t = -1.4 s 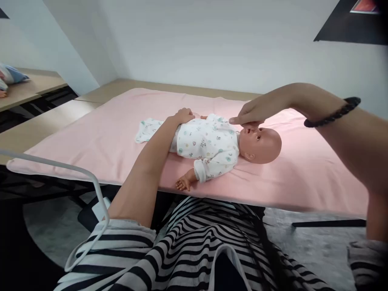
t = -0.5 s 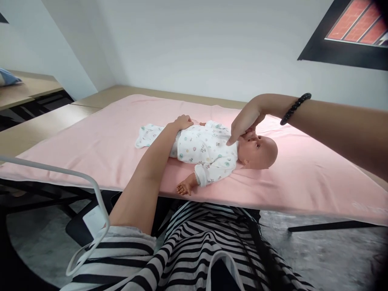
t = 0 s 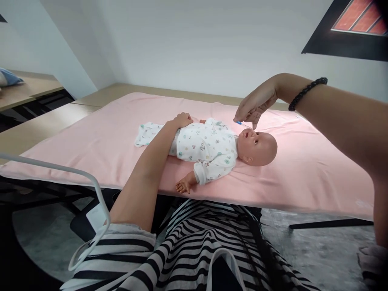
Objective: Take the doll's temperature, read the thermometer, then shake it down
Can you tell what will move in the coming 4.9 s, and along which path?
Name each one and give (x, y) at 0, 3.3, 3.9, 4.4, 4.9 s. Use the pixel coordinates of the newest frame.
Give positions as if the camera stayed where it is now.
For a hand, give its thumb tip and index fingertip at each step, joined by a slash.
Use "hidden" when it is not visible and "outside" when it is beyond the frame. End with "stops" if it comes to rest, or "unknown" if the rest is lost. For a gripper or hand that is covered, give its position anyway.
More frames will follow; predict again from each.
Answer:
glass thermometer with blue end: (244, 124) hidden hidden (253, 105) outside
left hand: (193, 125)/(190, 124) (193, 125)/(190, 124) (192, 125)/(190, 124) (195, 107)/(195, 104) outside

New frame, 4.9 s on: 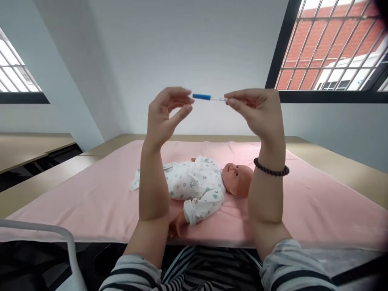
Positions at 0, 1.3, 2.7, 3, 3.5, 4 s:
glass thermometer with blue end: (210, 98) (200, 118) (202, 114) stops
left hand: (194, 107)/(192, 96) (188, 119)/(185, 116) (181, 118)/(180, 120) (182, 118)/(179, 126) (176, 120)/(175, 127) (183, 116)/(178, 125)
right hand: (225, 101)/(224, 98) (217, 123)/(218, 117) (229, 111)/(230, 114) (230, 110)/(229, 117) stops

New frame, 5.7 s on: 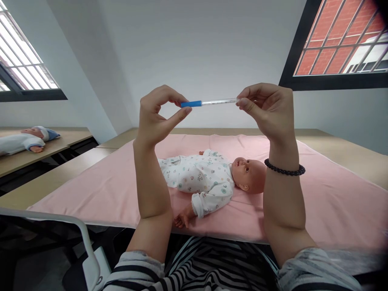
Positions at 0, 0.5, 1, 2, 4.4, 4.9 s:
glass thermometer with blue end: (210, 103) (215, 105) (209, 104) (260, 89) (258, 92) (237, 93)
left hand: (195, 109)/(188, 108) (193, 107)/(187, 120) (191, 104)/(184, 111) (116, 83)/(137, 93) unknown
right hand: (235, 99)/(239, 101) (242, 90)/(244, 113) (235, 98)/(238, 108) (266, 92)/(271, 81) (282, 63)/(280, 84) (265, 82)/(271, 89)

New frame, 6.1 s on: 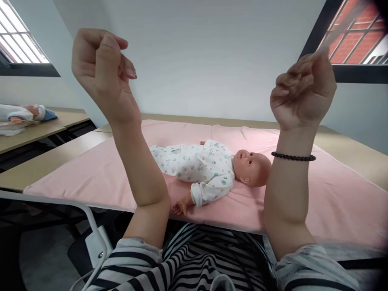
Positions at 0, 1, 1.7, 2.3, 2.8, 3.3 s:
glass thermometer with blue end: (341, 27) (269, 64) (261, 75) (256, 92) (353, 33) (370, 42)
left hand: (111, 42)/(122, 61) (131, 48)/(143, 60) (70, 63)/(83, 26) (83, 44)/(86, 37) (71, 65)/(76, 37) (72, 64)/(87, 43)
right hand: (297, 59)/(297, 74) (284, 75)/(287, 85) (284, 78)/(288, 83) (275, 60)/(280, 49) (279, 61)/(280, 63) (279, 84)/(278, 70)

